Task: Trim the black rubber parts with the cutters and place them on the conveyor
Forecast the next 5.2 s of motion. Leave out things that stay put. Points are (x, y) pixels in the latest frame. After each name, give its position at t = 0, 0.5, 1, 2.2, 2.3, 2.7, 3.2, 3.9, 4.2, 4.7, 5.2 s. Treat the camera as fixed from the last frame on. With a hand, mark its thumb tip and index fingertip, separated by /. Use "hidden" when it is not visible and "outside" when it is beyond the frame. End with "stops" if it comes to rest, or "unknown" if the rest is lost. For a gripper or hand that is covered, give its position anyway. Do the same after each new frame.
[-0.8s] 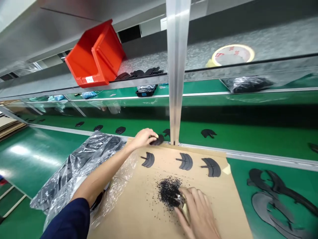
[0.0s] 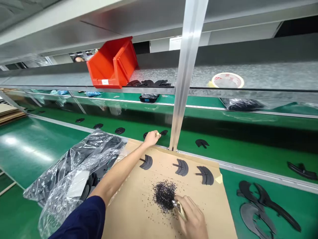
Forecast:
yellow-handled cutters: (179, 209) (170, 211) (177, 207) (179, 207) (178, 207) (176, 214) (174, 215) (174, 214) (178, 208) (170, 209) (170, 210)
black rubber part: (163, 133) (156, 202) (164, 202) (164, 198) (163, 198) (160, 201) (160, 204) (159, 205) (155, 199) (157, 204) (157, 204)
left hand: (161, 137)/(159, 138) (144, 195)/(144, 198) (105, 163)/(110, 165) (160, 194)/(164, 185) (159, 193)/(164, 186) (162, 206)/(166, 190) (161, 204)/(165, 197) (162, 209)/(165, 199) (158, 200)/(160, 192) (160, 206)/(163, 200) (159, 206)/(162, 199)
right hand: (183, 205)/(172, 195) (164, 206)/(161, 202) (165, 200)/(168, 199) (167, 199)/(169, 201) (167, 199)/(169, 200) (166, 207)/(164, 205) (166, 208)/(163, 205) (164, 208)/(163, 207) (168, 202)/(166, 198) (168, 205)/(164, 198) (172, 205)/(166, 202)

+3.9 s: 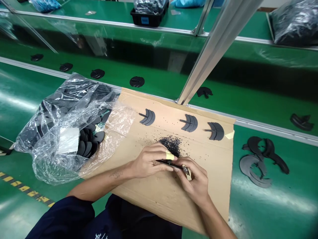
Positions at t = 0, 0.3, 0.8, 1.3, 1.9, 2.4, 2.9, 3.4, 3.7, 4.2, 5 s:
yellow-handled cutters: (187, 172) (192, 166) (180, 163) (180, 164) (188, 168) (195, 172) (180, 165) (180, 166) (191, 166) (189, 171) (177, 163)
black rubber part: (171, 164) (166, 157) (168, 160) (168, 160) (168, 157) (173, 160) (173, 165) (174, 167) (171, 158) (165, 172) (153, 110)
left hand: (175, 168)/(179, 160) (170, 159)/(172, 151) (171, 164)/(175, 159) (171, 164)/(174, 157) (169, 157)/(169, 150) (166, 157)/(173, 155) (169, 163)/(175, 162) (169, 165)/(176, 163) (169, 159)/(171, 155) (170, 164)/(171, 161) (176, 88)/(175, 84)
right hand: (176, 165)/(174, 164) (180, 160)/(178, 156) (179, 160)/(174, 154) (182, 160)/(176, 157) (177, 162)/(176, 157) (182, 164)/(180, 162) (185, 160)/(177, 154) (187, 161)/(177, 156) (184, 160)/(180, 156) (182, 162)/(179, 162) (185, 164)/(180, 163)

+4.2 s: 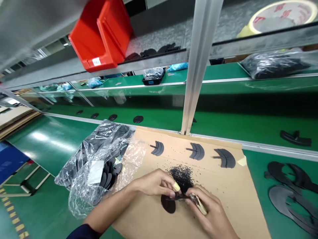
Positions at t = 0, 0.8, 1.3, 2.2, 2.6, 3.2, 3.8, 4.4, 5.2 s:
yellow-handled cutters: (198, 202) (188, 197) (192, 193) (191, 195) (192, 197) (204, 196) (199, 196) (195, 199) (197, 207)
black rubber part: (172, 200) (152, 148) (145, 128) stops
black rubber part: (194, 120) (194, 120) (189, 139) (178, 178) (178, 180) (185, 187) (184, 190) (183, 194) (182, 200)
left hand: (177, 194)/(179, 192) (175, 123)/(174, 121) (180, 118)/(178, 116) (116, 153)/(122, 151) (112, 154)/(116, 152) (173, 178)/(175, 174) (178, 181)/(181, 173) (180, 192)/(184, 182) (181, 196)/(185, 188)
right hand: (189, 192)/(187, 192) (197, 199)/(191, 196) (201, 195)/(192, 187) (189, 192)/(182, 184) (187, 192)/(182, 185) (190, 186)/(190, 188) (186, 186)/(186, 186) (185, 193)/(184, 187) (187, 197)/(182, 192)

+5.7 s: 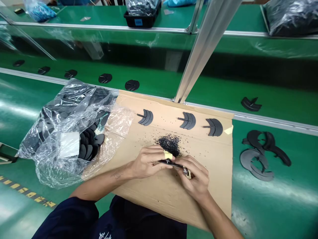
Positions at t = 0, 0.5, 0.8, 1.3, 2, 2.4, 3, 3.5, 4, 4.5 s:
yellow-handled cutters: (187, 173) (187, 162) (181, 162) (180, 161) (179, 158) (186, 165) (182, 160) (178, 162) (177, 164) (177, 159)
black rubber part: (171, 163) (169, 157) (169, 157) (168, 158) (166, 161) (168, 155) (168, 159) (170, 163) (170, 167) (171, 166)
left hand: (173, 165)/(178, 158) (170, 160)/(173, 153) (170, 161)/(175, 154) (169, 160)/(175, 155) (168, 162)/(177, 157) (167, 155)/(169, 149) (168, 159)/(172, 153) (168, 161)/(173, 156) (168, 163)/(174, 159) (169, 162)/(174, 160)
right hand: (176, 164)/(173, 162) (181, 156)/(177, 151) (179, 158)/(174, 152) (179, 158)/(174, 152) (188, 157)/(178, 150) (177, 159)/(176, 155) (184, 158)/(176, 151) (184, 157)/(175, 153) (183, 157)/(175, 154) (183, 156)/(176, 151)

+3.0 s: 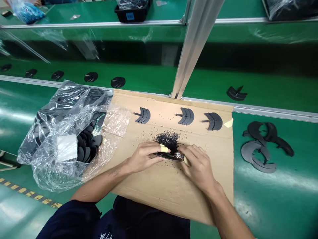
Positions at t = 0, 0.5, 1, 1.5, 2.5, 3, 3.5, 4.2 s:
yellow-handled cutters: (181, 157) (178, 159) (177, 161) (177, 156) (188, 168) (188, 171) (183, 167) (186, 161)
black rubber part: (167, 156) (169, 160) (170, 164) (171, 164) (167, 156) (169, 157) (166, 154) (168, 141)
left hand: (167, 156)/(171, 150) (167, 158)/(172, 153) (167, 160)/(173, 156) (168, 159)/(173, 157) (158, 149)/(161, 147) (159, 147)/(157, 149) (159, 142)/(161, 143) (163, 132)/(165, 133)
right hand: (183, 154)/(176, 148) (184, 153)/(174, 150) (183, 153)/(175, 151) (183, 152)/(175, 148) (187, 159)/(177, 156) (188, 161)/(177, 156) (189, 158)/(178, 157) (187, 155)/(181, 149)

